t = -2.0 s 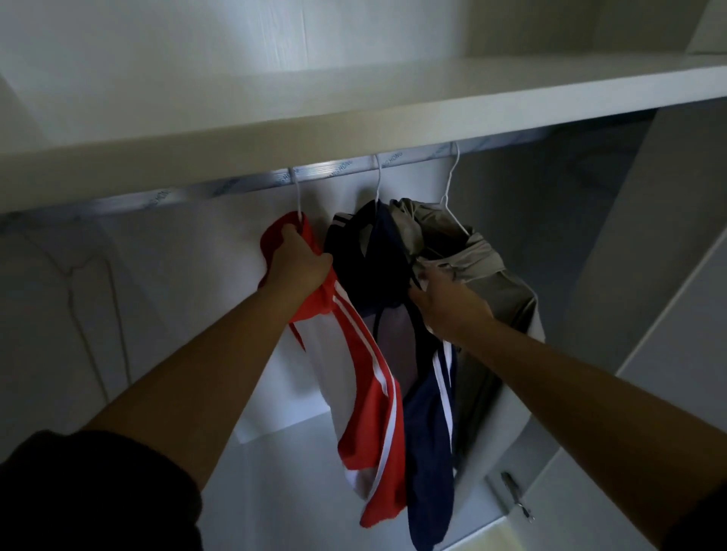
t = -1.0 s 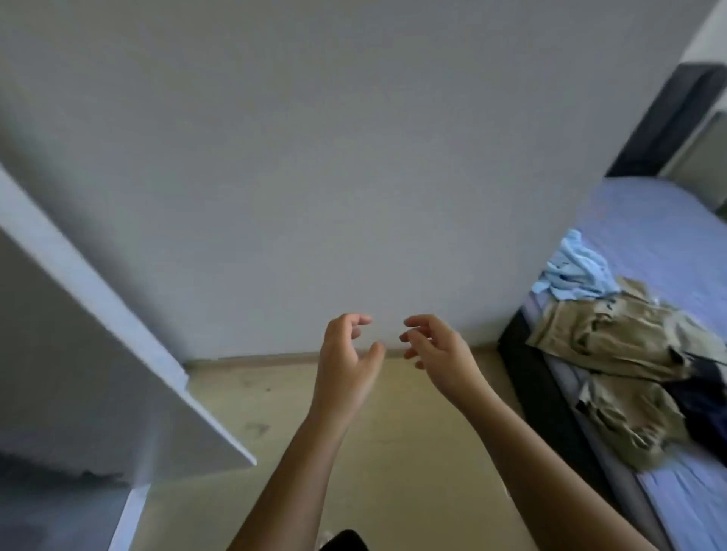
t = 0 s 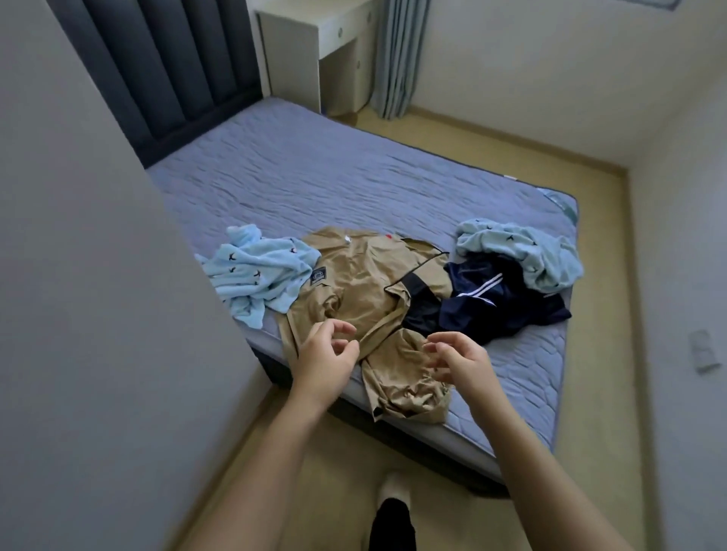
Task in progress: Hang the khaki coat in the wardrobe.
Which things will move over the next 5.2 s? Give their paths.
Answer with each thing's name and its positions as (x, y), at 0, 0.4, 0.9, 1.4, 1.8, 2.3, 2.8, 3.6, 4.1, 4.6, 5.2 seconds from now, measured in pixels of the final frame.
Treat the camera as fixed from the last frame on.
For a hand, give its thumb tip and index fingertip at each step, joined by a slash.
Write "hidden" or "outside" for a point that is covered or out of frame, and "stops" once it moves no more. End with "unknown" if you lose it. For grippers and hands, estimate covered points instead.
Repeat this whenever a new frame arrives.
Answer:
khaki and black coat: (369, 307) (369, 307) (369, 307) (371, 307) (383, 290) (408, 246) (452, 177) (574, 186) (496, 153) (523, 106) (503, 177)
left hand: (353, 340)/(356, 333) (385, 279)/(389, 276) (390, 314)/(387, 313) (402, 317)/(402, 321) (416, 305)/(417, 307) (455, 216)/(463, 217) outside (523, 48)/(512, 53) outside outside outside
right hand: (439, 345)/(426, 342) (445, 279)/(436, 276) (429, 330)/(424, 327) (449, 335)/(458, 328) (432, 327)/(441, 317) (421, 254)/(444, 233) (544, 64)/(533, 50) outside (713, 78)/(704, 95) outside outside

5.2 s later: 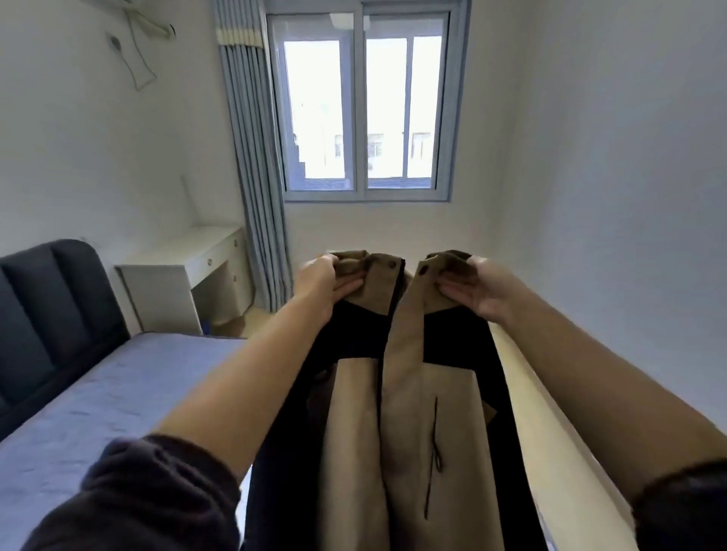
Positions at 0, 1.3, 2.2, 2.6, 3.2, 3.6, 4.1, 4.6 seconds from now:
khaki and black coat: (398, 409) outside outside outside outside outside outside outside
left hand: (335, 262)/(353, 257) outside outside outside outside outside outside outside
right hand: (461, 265)/(441, 264) outside outside outside outside outside outside outside

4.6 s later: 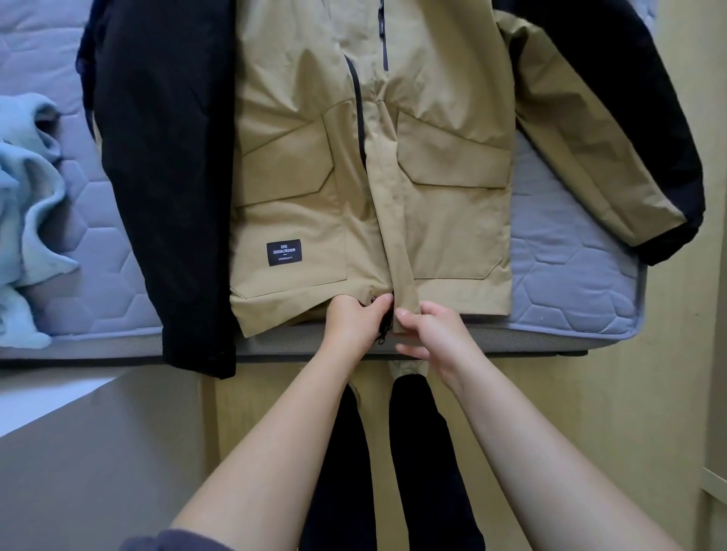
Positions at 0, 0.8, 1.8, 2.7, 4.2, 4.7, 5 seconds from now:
khaki and black coat: (373, 153) (366, 155) (371, 161) (371, 171) (371, 176) (370, 182) (371, 184)
left hand: (390, 296)/(375, 321) (381, 321)/(381, 332) (372, 320)/(370, 322) (356, 311)/(358, 313) (372, 284)/(374, 279) stops
right hand: (396, 311)/(391, 310) (370, 240)/(391, 254) (393, 268)/(403, 267) (400, 330)/(409, 319) (400, 307)/(418, 294) (402, 303)/(421, 293) (403, 300)/(424, 290)

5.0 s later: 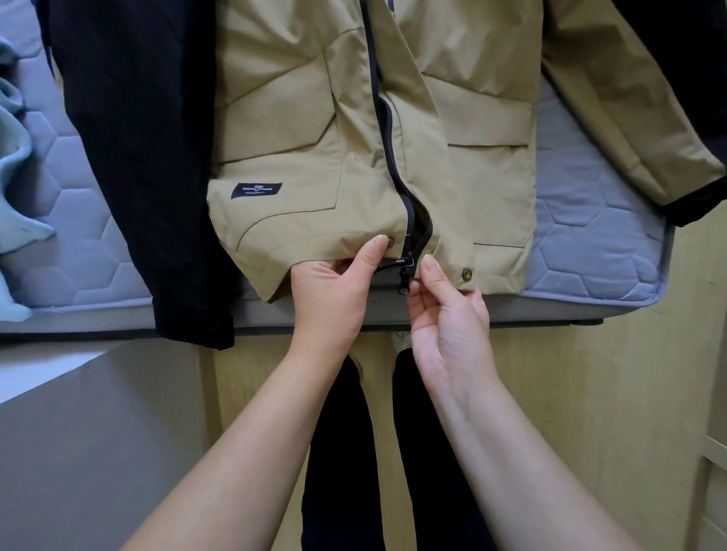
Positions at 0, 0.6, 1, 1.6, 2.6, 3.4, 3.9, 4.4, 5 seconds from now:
left hand: (382, 237)/(384, 235) (392, 252)/(401, 260) (419, 239)/(411, 254) (426, 233)/(429, 233) (429, 233)/(424, 249) (427, 230)/(427, 238) (428, 232)/(427, 239) (429, 238)/(434, 225) (400, 254)/(402, 269)
right hand: (416, 259)/(439, 248) (429, 265)/(440, 250) (437, 267)/(443, 251) (442, 255)/(449, 238) (445, 252)/(462, 234) (447, 248)/(465, 231) (443, 250)/(461, 232) (439, 251)/(456, 234) (428, 273)/(424, 271)

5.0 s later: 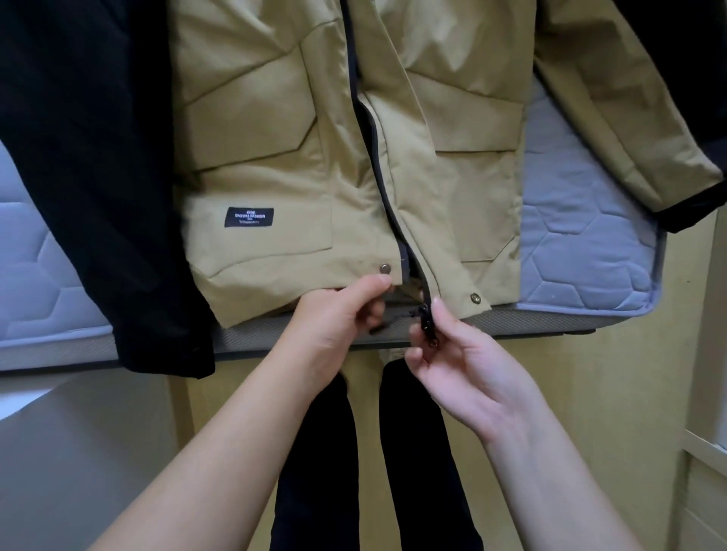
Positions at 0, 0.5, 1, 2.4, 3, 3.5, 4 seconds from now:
khaki and black coat: (358, 136) (365, 128) (365, 130) (372, 159) (369, 161) (363, 194) (367, 194)
left hand: (391, 278)/(394, 299) (391, 278)/(416, 305) (428, 311)/(427, 321) (385, 317)/(382, 323) (406, 288)/(417, 294) (417, 302)/(411, 306) (420, 307)/(415, 305)
right hand: (425, 302)/(419, 298) (430, 306)/(409, 291) (436, 308)/(431, 297) (458, 317)/(455, 304) (440, 314)/(446, 312) (426, 321)/(413, 308) (420, 320)/(412, 301)

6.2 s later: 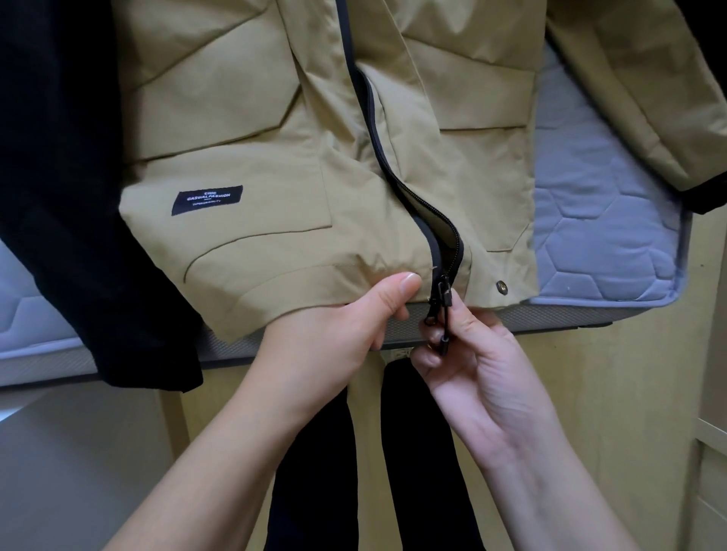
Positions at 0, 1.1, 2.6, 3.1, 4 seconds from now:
khaki and black coat: (352, 142) (335, 99) (296, 11) outside outside
left hand: (415, 268)/(405, 318) (385, 302)/(353, 375) (318, 327)/(335, 367) (365, 232)/(290, 224) (346, 291)/(329, 301)
right hand: (437, 308)/(435, 293) (425, 325)/(425, 343) (385, 204)/(367, 231) (388, 160)/(378, 185) (359, 122)/(338, 113)

